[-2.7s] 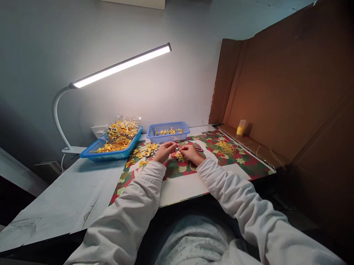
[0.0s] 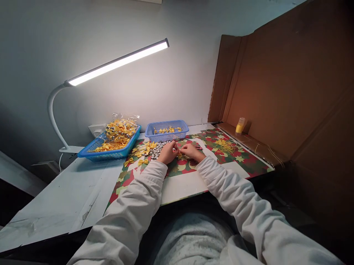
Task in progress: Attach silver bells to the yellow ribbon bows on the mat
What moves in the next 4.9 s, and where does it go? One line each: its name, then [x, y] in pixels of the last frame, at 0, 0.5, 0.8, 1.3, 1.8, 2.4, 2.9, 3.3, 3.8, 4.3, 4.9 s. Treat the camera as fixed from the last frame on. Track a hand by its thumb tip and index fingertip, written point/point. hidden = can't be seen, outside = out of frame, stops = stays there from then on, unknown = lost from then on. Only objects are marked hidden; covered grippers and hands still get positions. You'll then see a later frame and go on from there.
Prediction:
left hand: [178, 150]/[175, 150] [177, 148]/[172, 149] [179, 150]/[172, 149] [180, 151]/[172, 148] [171, 145]/[171, 138] [179, 152]/[179, 153] [178, 152]/[179, 153] [178, 152]/[179, 153] [179, 151]/[179, 154] [181, 149]/[180, 151] [182, 149]/[181, 151]

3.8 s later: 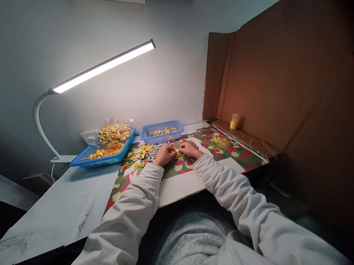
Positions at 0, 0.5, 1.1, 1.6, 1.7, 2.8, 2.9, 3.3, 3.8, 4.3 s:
right hand: [180, 151]/[180, 153] [179, 151]/[180, 153] [179, 150]/[180, 153] [178, 149]/[177, 149] [178, 149]/[178, 150] [180, 146]/[179, 147] stops

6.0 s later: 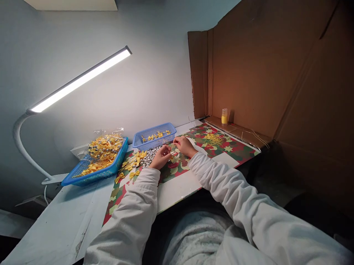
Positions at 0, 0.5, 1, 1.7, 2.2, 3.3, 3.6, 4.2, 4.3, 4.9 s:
yellow ribbon bow with silver bell: [173, 154] [174, 156] [165, 154] [165, 155] [167, 154] [165, 150] [165, 151] [166, 150] stops
left hand: [171, 156]/[170, 152] [172, 159]/[171, 155] [159, 150]/[158, 152] [161, 151]/[161, 155] [167, 151]/[166, 151] [164, 151]/[163, 152] [161, 151]/[160, 153] [165, 150]/[163, 152] [167, 150]/[164, 151] [168, 150]/[166, 151]
right hand: [175, 143]/[174, 146] [175, 145]/[175, 147] [174, 148]/[173, 149] [167, 157]/[169, 157] [171, 150]/[169, 154] [170, 149]/[171, 147] [166, 154]/[168, 155] [172, 144]/[173, 147] [168, 151]/[171, 152] [169, 149]/[170, 153]

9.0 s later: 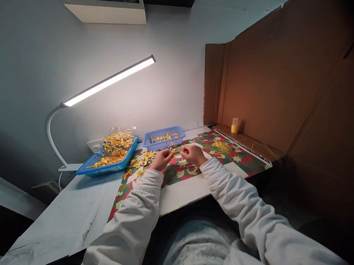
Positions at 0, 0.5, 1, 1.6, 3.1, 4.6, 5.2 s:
small red thread snips: hidden hidden hidden [188, 141] [187, 147] [186, 150] [188, 146]
right hand: [180, 152]/[184, 154] [180, 152]/[184, 154] [181, 152]/[184, 154] [185, 145]/[189, 147] [180, 151]/[186, 156] [179, 151]/[187, 156] [183, 145]/[191, 152]

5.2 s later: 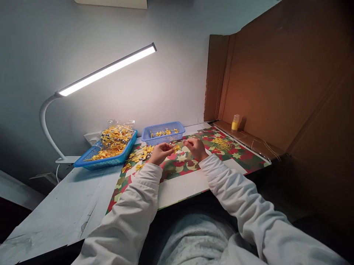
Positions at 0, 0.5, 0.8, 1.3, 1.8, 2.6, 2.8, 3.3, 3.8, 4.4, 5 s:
small red thread snips: [188, 141] [187, 140] [192, 138] [189, 143] [182, 142] [181, 145] stops
right hand: [183, 140]/[191, 148] [181, 151]/[187, 146] [182, 148]/[191, 144] [181, 144]/[188, 144] [181, 144]/[184, 147] [179, 145]/[182, 151] [179, 145]/[182, 151] [179, 145]/[182, 151] [181, 144]/[184, 151] [178, 150]/[182, 149] [179, 149]/[183, 149]

